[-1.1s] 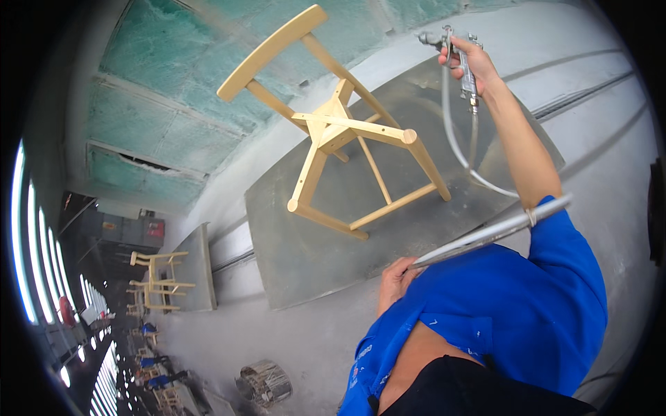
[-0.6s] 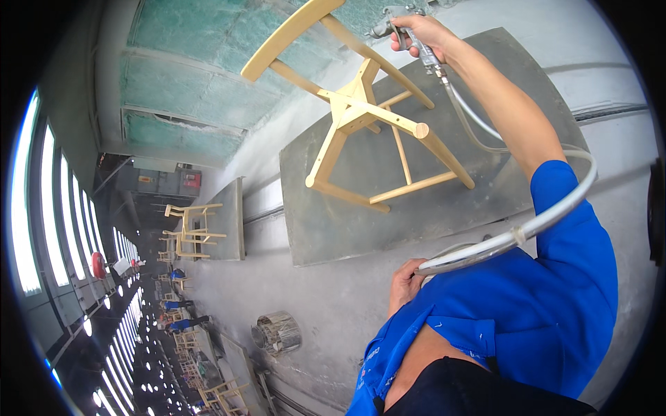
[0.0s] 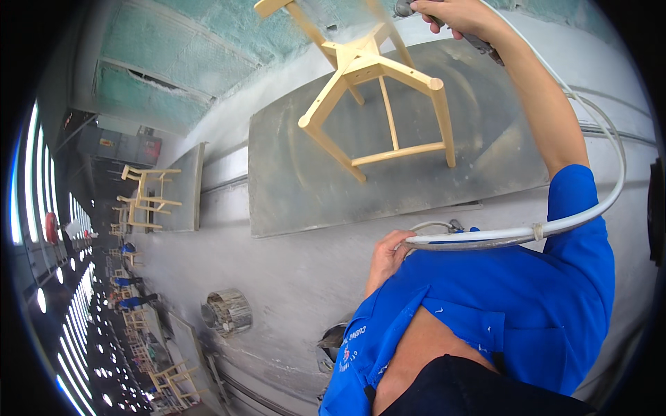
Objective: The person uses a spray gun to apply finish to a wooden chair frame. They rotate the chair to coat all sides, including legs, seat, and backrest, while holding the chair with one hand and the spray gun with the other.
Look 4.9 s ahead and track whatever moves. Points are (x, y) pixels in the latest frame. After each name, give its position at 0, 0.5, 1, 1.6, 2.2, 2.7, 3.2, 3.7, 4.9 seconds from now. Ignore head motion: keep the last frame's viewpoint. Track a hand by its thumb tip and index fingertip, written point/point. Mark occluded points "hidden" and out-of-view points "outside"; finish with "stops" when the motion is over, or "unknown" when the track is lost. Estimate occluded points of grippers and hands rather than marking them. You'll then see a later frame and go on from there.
grey metal spray gun: (442, 15) (430, 79) (406, 44) (578, 61) (533, 108) (476, 79) (485, 104) (434, 72) (419, 66)
white and grey spray hose bundle: (494, 237) (470, 276) (528, 223) (583, 190) (561, 216) (537, 202) (505, 197) (495, 180) (497, 175)
left hand: (414, 244)/(414, 234) (407, 263)/(409, 254) (450, 250)/(455, 238) (505, 225)/(506, 213) (497, 230)/(499, 216) (486, 240)/(481, 234) (476, 248)/(473, 246) (472, 260)/(470, 260) (474, 266)/(470, 261)
right hand: (419, 8)/(414, 3) (420, 93)/(419, 91) (409, 51)/(404, 57) (587, 72)/(561, 43) (526, 104)/(521, 104) (473, 81)/(468, 71) (479, 100)/(478, 102) (430, 72)/(427, 75) (417, 68)/(412, 60)

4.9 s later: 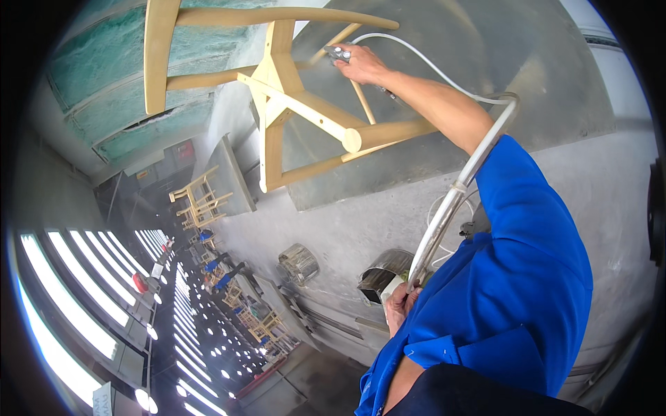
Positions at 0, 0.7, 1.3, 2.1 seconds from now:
grey metal spray gun: (341, 55) (537, 96) (505, 156) (410, 170)
white and grey spray hose bundle: (454, 198) (504, 281) (474, 268) (399, 256)
left hand: (421, 289)/(417, 284) (441, 285)/(439, 276) (403, 282)/(398, 273) (353, 296)/(348, 292)
right hand: (337, 63)/(332, 48) (535, 95)/(526, 79) (500, 154)/(500, 151) (403, 166)/(406, 166)

